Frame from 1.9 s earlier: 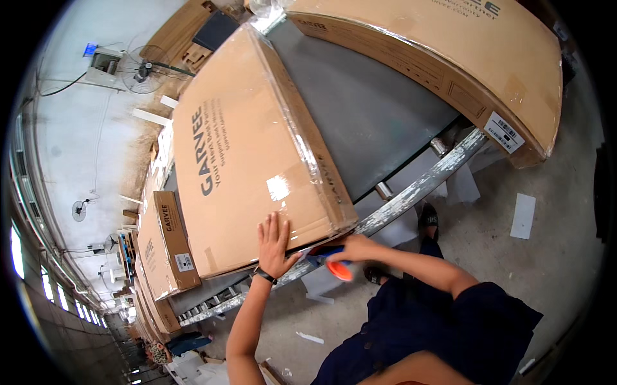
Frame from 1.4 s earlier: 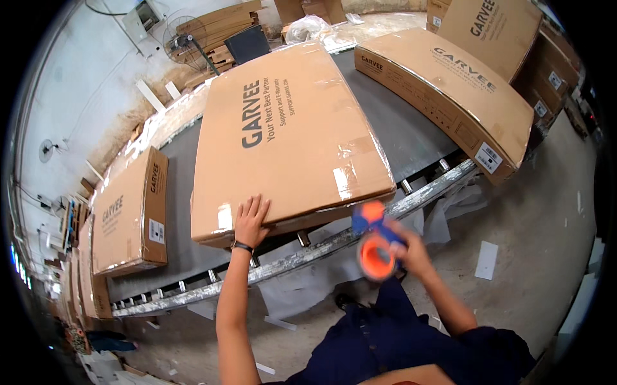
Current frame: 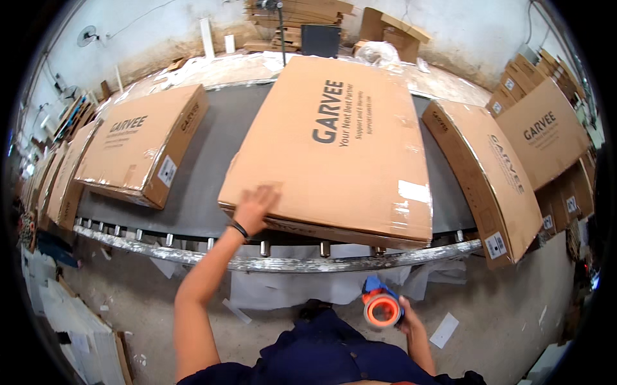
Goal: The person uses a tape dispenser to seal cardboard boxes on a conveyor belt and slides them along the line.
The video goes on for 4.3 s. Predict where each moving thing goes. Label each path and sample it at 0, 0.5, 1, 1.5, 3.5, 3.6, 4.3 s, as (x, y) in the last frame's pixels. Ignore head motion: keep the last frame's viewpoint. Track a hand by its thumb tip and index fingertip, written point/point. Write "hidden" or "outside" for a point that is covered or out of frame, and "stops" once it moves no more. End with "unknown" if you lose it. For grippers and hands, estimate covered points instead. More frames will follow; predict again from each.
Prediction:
blue and orange tape dispenser: (381, 302) (338, 193) (271, 193) (272, 247) (344, 257) (344, 257) (410, 211)
large Garvee cardboard box: (333, 154) (304, 140) (298, 137) (306, 140) (330, 156) (327, 154) (354, 162)
left hand: (267, 224)/(278, 191) (241, 219)/(249, 189) (249, 221)/(254, 197) (248, 223)/(251, 199) (295, 230)/(307, 204) (295, 228)/(304, 204) (220, 174)/(237, 178)
right hand: (393, 298)/(381, 295) (336, 222)/(364, 184) (263, 195)/(283, 182) (257, 229)/(274, 230) (317, 251)/(334, 253) (318, 250)/(335, 250) (399, 223)/(421, 222)

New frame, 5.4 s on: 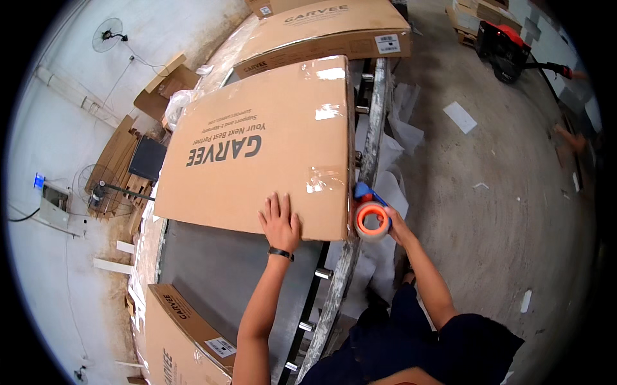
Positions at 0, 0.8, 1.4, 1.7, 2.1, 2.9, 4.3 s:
blue and orange tape dispenser: (370, 212) (319, 272) (369, 210) (336, 269) (333, 283) (461, 115) (367, 61)
left hand: (293, 213)/(286, 193) (279, 211)/(277, 194) unknown
right hand: (384, 212)/(376, 206) (325, 276)/(323, 256) (382, 212)/(371, 200) (339, 275)/(337, 257) (337, 286)/(335, 269) (473, 111)/(462, 111) (372, 57)/(358, 59)

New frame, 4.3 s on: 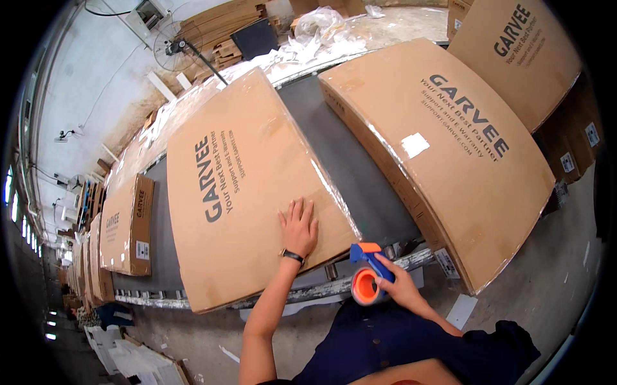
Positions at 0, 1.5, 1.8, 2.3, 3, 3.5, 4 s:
blue and orange tape dispenser: (370, 274) (231, 318) (187, 313) (205, 282) outside outside (412, 349)
left hand: (314, 221)/(309, 203) (178, 300)/(181, 292) (160, 278)/(162, 272) (178, 298)/(181, 297) (274, 279)/(276, 266) (352, 239)/(341, 212) (353, 199)/(339, 172)
right hand: (377, 280)/(378, 255) (225, 326)/(246, 314) (186, 318)/(197, 310) (198, 284)/(209, 279) outside outside (414, 362)/(425, 347)

